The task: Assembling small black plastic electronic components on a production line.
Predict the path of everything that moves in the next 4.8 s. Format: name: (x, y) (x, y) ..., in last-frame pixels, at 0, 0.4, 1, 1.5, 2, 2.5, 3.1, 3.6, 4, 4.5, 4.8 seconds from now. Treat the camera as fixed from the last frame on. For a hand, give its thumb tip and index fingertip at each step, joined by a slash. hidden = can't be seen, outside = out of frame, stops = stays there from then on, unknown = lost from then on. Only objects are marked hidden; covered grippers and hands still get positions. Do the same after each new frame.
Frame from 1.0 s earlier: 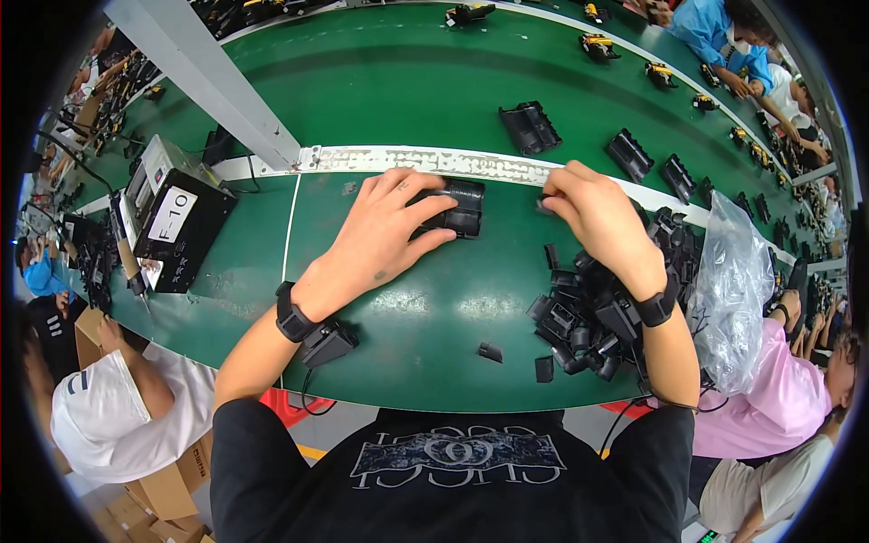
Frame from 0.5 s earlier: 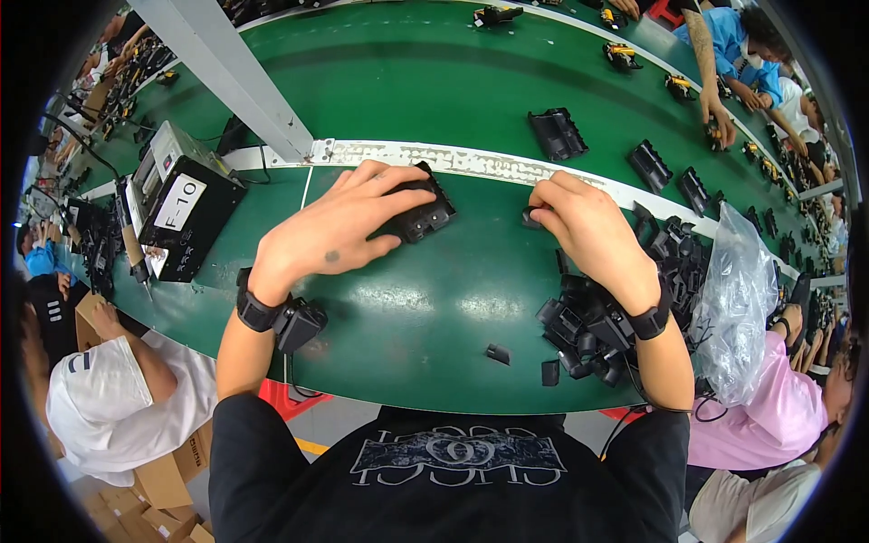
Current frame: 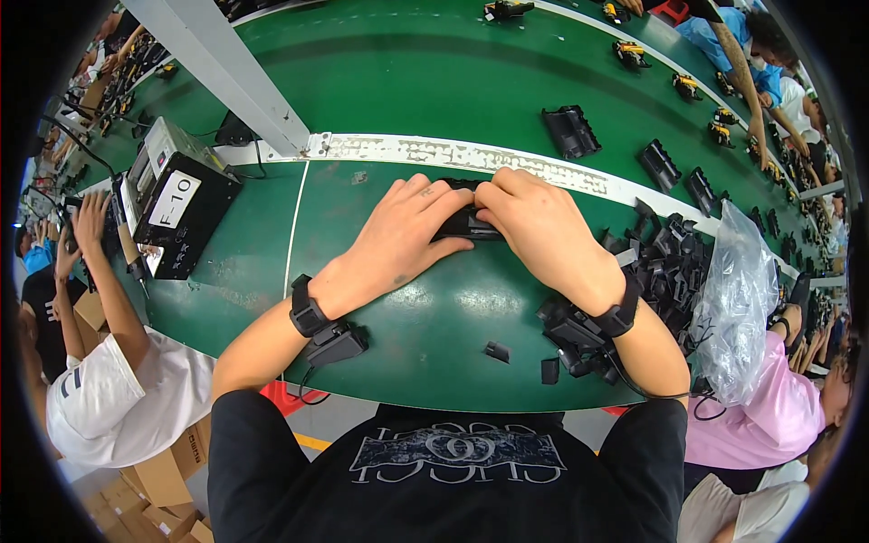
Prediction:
black plastic housing shell: (470, 212) (468, 210) (462, 204) (545, 133) (559, 126) stops
black plastic housing shell: hidden hidden hidden hidden hidden (461, 178) (435, 214) (452, 250) (449, 243) (472, 232) (474, 224)
small black plastic cover: hidden hidden hidden hidden hidden hidden (556, 222) (512, 223) (516, 218) hidden hidden
left hand: (464, 246)/(469, 201) (463, 245)/(470, 211) (468, 242)/(482, 210) (350, 112)/(355, 76) (326, 102)/(323, 90) (469, 193)/(469, 153) (430, 191)/(442, 167) (429, 244)/(454, 221) (427, 276)/(443, 234) (470, 268)/(470, 228) (468, 261)/(479, 224)
right hand: (486, 214)/(491, 206) (488, 207)/(491, 201) (496, 211)/(503, 201) (581, 151)/(587, 140) (614, 251)/(622, 230) (605, 264)/(604, 249) (568, 217)/(566, 206) (517, 232)/(518, 212) (526, 217)/(535, 210) (496, 234)/(505, 226) (496, 224)/(503, 216)

